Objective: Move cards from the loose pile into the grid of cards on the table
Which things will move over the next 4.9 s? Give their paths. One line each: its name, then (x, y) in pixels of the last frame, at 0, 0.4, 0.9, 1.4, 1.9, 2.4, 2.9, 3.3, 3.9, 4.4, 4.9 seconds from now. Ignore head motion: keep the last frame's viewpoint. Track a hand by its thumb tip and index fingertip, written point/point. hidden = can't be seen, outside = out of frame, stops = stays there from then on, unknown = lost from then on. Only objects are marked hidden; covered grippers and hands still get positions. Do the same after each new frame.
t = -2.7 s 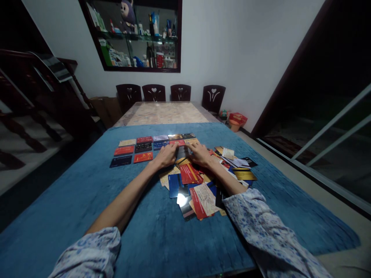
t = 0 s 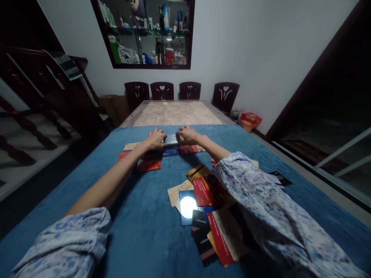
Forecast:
red card: (203, 192) (203, 192) (203, 192) (203, 192) (203, 192) (203, 192) (203, 192) (207, 193) (197, 186) (194, 184) (194, 184)
left hand: (166, 145)/(166, 141) (164, 146)/(164, 144) (164, 146)/(164, 145) (163, 146)/(166, 145) (160, 146)/(167, 141) (169, 157)/(176, 153) (189, 178)/(195, 174) (196, 192)/(208, 191) (187, 187)/(193, 185) (187, 188)/(190, 178) (187, 187)/(190, 179)
right hand: (179, 144)/(178, 140) (177, 144)/(176, 142) (177, 145)/(176, 143) (178, 145)/(173, 142) (181, 143)/(175, 140) (186, 151)/(182, 150) (200, 168)/(194, 167) (204, 175)/(196, 177) (202, 181)/(199, 181) (199, 185)/(194, 180) (199, 188)/(195, 181)

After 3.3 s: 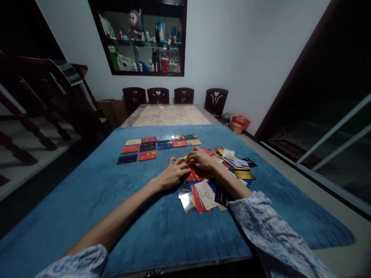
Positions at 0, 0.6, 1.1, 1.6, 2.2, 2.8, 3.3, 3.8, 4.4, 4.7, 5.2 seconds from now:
red card: (192, 173) (185, 168) (182, 167) (182, 167) (182, 166) (182, 162) stops
left hand: (184, 174)/(193, 173) (178, 171)/(182, 170) (178, 172)/(181, 165) (178, 171)/(180, 166) (177, 167)/(180, 167) (173, 162)/(178, 159) (170, 163)/(177, 155) (171, 166)/(178, 157) (172, 165)/(176, 154) stops
right hand: (192, 162)/(185, 164) (189, 166)/(187, 167) (187, 169)/(184, 166) (186, 171)/(184, 167) (186, 168)/(186, 168) (189, 161)/(185, 160) (189, 161)/(185, 157) (190, 164)/(184, 156) (188, 165)/(184, 153) stops

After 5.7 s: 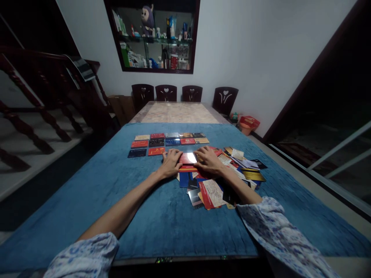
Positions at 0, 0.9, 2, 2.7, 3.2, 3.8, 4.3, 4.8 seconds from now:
red card: (188, 158) (169, 159) (138, 146) (136, 144) (138, 145) stops
left hand: (180, 163)/(185, 154) (162, 163)/(166, 154) (133, 151)/(138, 143) (134, 147)/(138, 141) (135, 149)/(139, 143) (135, 149)/(139, 143) (137, 142)/(139, 139) (148, 144)/(149, 146)
right hand: (193, 164)/(192, 154) (175, 165)/(174, 155) (146, 152)/(148, 146) (145, 147)/(147, 142) (145, 148)/(148, 145) (146, 148)/(148, 146) (152, 143)/(151, 141) (165, 143)/(166, 145)

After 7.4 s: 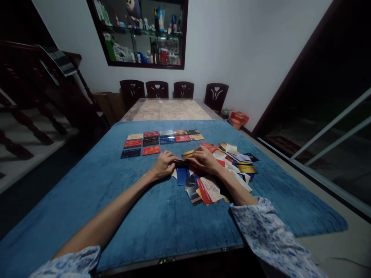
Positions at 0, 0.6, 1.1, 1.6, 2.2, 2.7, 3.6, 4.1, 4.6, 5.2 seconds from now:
red card with gold stripe: (182, 162) (183, 158) (181, 156) (179, 155) (180, 155) (180, 156) (176, 157) (169, 157) (154, 154) (141, 151)
left hand: (174, 163)/(179, 162) (173, 160)/(178, 158) (172, 159)/(177, 153) (171, 160)/(174, 150) (172, 161)/(174, 149) (172, 161)/(175, 151) (169, 163)/(174, 154) (161, 162)/(165, 153) (146, 160)/(151, 151) (133, 157)/(138, 148)
right hand: (189, 159)/(187, 162) (188, 160)/(187, 159) (188, 158)/(185, 150) (188, 157)/(184, 149) (187, 159)/(185, 148) (187, 160)/(185, 150) (184, 163)/(182, 154) (176, 163)/(174, 153) (162, 159)/(160, 150) (149, 155)/(148, 147)

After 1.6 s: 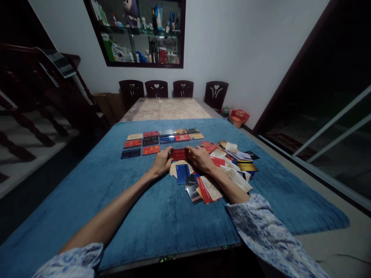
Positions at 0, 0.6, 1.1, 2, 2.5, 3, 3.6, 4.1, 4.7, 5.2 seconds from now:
red card with gold stripe: (179, 154) (180, 154) (180, 155) (176, 157) (168, 156) (153, 154) (140, 151) (132, 146) stops
left hand: (171, 159)/(174, 149) (172, 160)/(174, 148) (172, 161)/(175, 150) (169, 163)/(174, 154) (161, 162)/(165, 153) (146, 160)/(151, 151) (133, 157)/(138, 148) (126, 151)/(132, 143) stops
right hand: (188, 156)/(184, 148) (187, 159)/(185, 147) (187, 160)/(184, 149) (184, 162)/(182, 153) (176, 162)/(173, 152) (162, 159)/(160, 150) (149, 155)/(148, 147) (141, 150)/(141, 144) stops

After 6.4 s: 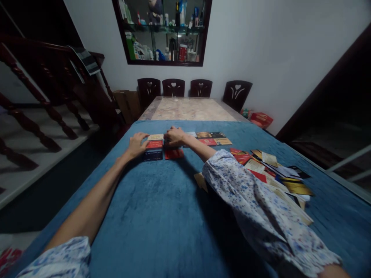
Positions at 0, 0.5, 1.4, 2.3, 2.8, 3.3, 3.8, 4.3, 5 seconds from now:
glossy blue card: (213, 188) (213, 188) (213, 188) (208, 182) (209, 180) (209, 180) (209, 180) (209, 177) (208, 172)
left hand: (148, 141)/(150, 137) (163, 143)/(166, 146) (207, 179)/(208, 179) (198, 177)/(204, 176) (208, 194)/(204, 180) (205, 191)/(203, 182) (202, 187)/(203, 182) (199, 177)/(203, 175) (193, 173)/(202, 166)
right hand: (167, 145)/(165, 141) (185, 143)/(184, 145) (213, 167)/(210, 167) (214, 180)/(206, 175) (213, 182)/(209, 175) (213, 182)/(208, 173) (213, 183)/(208, 175) (215, 171)/(209, 170) (215, 169)/(209, 163)

